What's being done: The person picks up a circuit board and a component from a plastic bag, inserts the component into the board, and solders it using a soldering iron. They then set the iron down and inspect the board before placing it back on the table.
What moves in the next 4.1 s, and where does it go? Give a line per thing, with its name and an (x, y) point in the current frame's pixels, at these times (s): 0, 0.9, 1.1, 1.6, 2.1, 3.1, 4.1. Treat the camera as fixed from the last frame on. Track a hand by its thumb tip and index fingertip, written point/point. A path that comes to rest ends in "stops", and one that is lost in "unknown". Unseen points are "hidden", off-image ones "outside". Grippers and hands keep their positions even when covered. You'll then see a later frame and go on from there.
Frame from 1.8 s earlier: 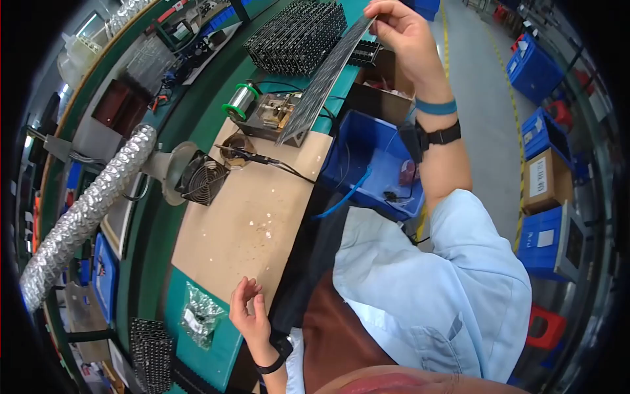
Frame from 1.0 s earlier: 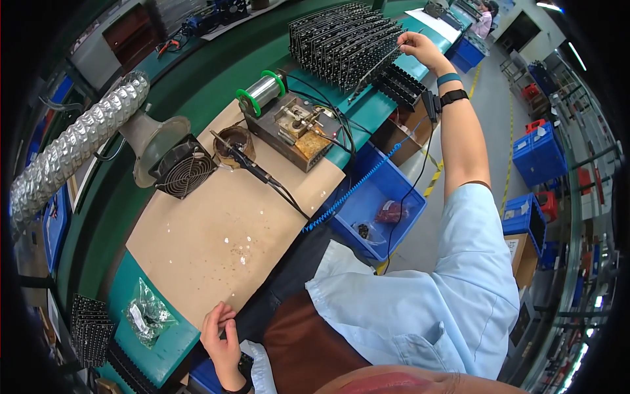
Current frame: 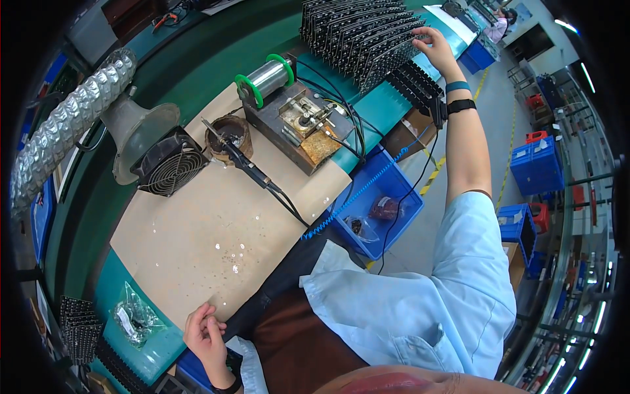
left hand: (209, 318)/(205, 305) (209, 319)/(210, 308) (207, 316)/(207, 305) (208, 322)/(203, 311) (210, 322)/(204, 309) (211, 318)/(208, 309) (146, 388)/(130, 381)
right hand: (414, 42)/(414, 32) (422, 41)/(416, 36) (424, 42)/(420, 39) (414, 46)/(410, 42) (417, 45)/(412, 43) (423, 66)/(423, 52) (223, 275)/(216, 274)

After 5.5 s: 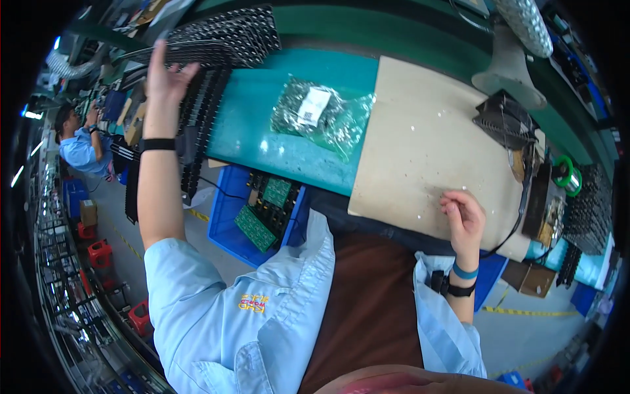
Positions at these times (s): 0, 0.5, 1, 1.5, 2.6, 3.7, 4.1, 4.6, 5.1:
black keyboard circuit board: (192, 54) (148, 142) (186, 196) (196, 183) hidden hidden hidden hidden (222, 174)
green plastic bag of components: (321, 114) (321, 114) (317, 107) (334, 116) (356, 157) (351, 156) (348, 155) stops
left hand: (162, 40)/(169, 47) (90, 165)/(125, 96) (142, 209)/(170, 142) (149, 201)/(177, 136) unknown
right hand: (449, 202)/(447, 194) (416, 195)/(412, 185) (335, 135)/(319, 122) (352, 147)/(347, 133) (383, 192)/(381, 181) (377, 193)/(379, 183) (373, 195)/(379, 189) (372, 198)/(378, 190) (362, 213)/(380, 196)

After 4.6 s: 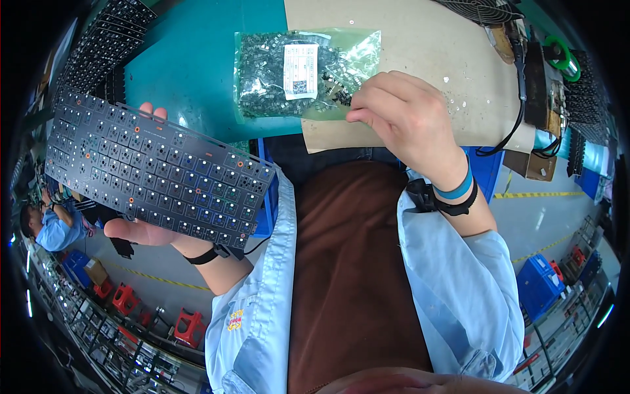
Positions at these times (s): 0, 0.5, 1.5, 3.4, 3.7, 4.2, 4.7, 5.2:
black keyboard circuit board: hidden (157, 174) (159, 156) (217, 156) (226, 150) (240, 147) (250, 144) (190, 120)
small electronic component: hidden (359, 116) (366, 126) (361, 229) (355, 229) (348, 233) (345, 223) hidden
right hand: (357, 116)/(363, 104) (352, 140)/(368, 110) (360, 135)/(365, 118) (369, 228)/(374, 227) (367, 223)/(364, 228) (362, 222)/(358, 232) (360, 216)/(355, 220) (371, 241)/(380, 241)

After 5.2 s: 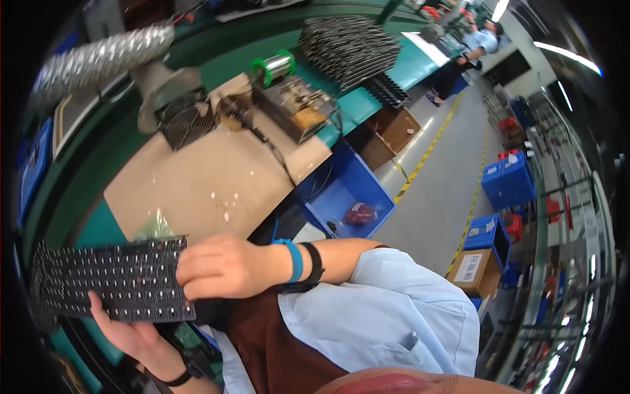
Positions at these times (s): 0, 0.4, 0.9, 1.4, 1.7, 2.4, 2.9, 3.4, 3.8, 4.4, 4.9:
black keyboard circuit board: (116, 282) (111, 271) (132, 234) (150, 224) (150, 216) (152, 217) (136, 263) (116, 245) (74, 273) (103, 290) (87, 306)
left hand: (94, 291)/(99, 268) (90, 316)/(82, 274) (107, 287)/(102, 269) (152, 385)/(120, 361) (166, 392)/(119, 385) (192, 323)/(163, 289) (229, 256)/(220, 228) (180, 240)/(175, 218) (168, 233)/(156, 214) (164, 249)/(148, 230) (165, 253)/(150, 238)
right hand: (196, 294)/(194, 290) (196, 241)/(197, 237) (206, 184)/(205, 171) (223, 173)/(225, 158) (224, 167)/(226, 153) (224, 169)/(226, 154) (194, 205)/(190, 189) (202, 171)/(201, 158) (166, 198)/(161, 191) (156, 220)/(152, 210) (163, 220)/(156, 209)

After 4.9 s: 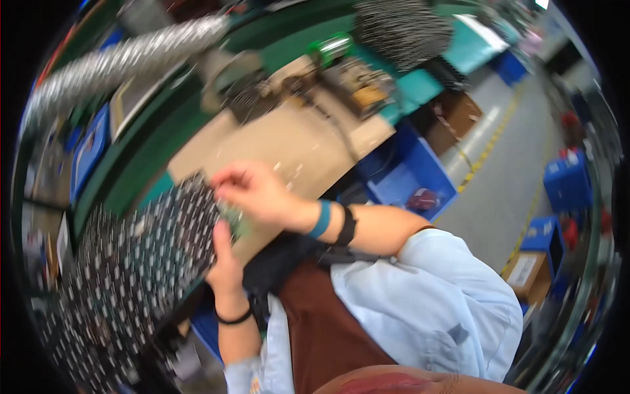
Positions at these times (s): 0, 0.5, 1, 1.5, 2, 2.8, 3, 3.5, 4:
black keyboard circuit board: (133, 271) (145, 248) (160, 231) (159, 233) (153, 258) (157, 260) (155, 260) (125, 281) (122, 297)
small electronic component: hidden hidden hidden hidden (218, 191) (198, 236) (193, 249) (181, 285) (175, 315)
left hand: (218, 224)/(204, 210) (217, 228)/(191, 203) (213, 236)/(191, 201) (216, 236)/(192, 202) (229, 233)/(203, 210) (220, 244)/(189, 216) (205, 262)/(183, 228) (166, 305)/(139, 278) (162, 327)/(125, 301)
right hand: (218, 193)/(211, 183) (227, 189)/(217, 175) (229, 204)/(217, 185) (227, 204)/(220, 187) (224, 197)/(217, 183) (232, 204)/(223, 187) (226, 215)/(216, 199) (232, 211)/(222, 201) (231, 214)/(220, 205)

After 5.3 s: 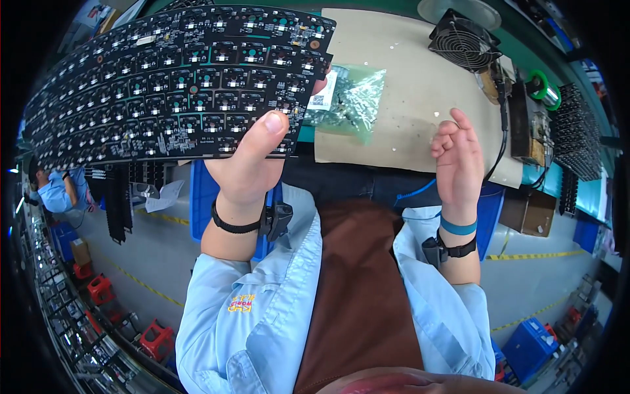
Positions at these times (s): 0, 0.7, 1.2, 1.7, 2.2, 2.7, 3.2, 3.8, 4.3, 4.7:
black keyboard circuit board: (177, 87) (201, 81) (246, 48) (285, 45) (294, 46) (299, 45) (300, 52) (302, 54) (297, 66) (291, 73)
soldering iron: (501, 94) (501, 94) (533, 140) (527, 146) (531, 141) (526, 144) (528, 148) (532, 150) (491, 159) (475, 149)
left hand: (278, 117)/(277, 51) (300, 108)/(288, 46) (350, 86)/(328, 24) (388, 91)/(368, 32) (390, 91)/(370, 34) (393, 90)/(372, 34) (395, 96)/(373, 37) (401, 97)/(383, 41) (409, 96)/(397, 48) (400, 102)/(389, 47)
right hand: (458, 137)/(448, 119) (525, 162)/(520, 134) (541, 186)/(543, 160) (536, 197)/(540, 159) (529, 165)/(541, 147) (532, 173)/(535, 148) (534, 185)/(541, 155) (540, 190)/(541, 155) (481, 212)/(511, 172) (467, 195)/(495, 162)

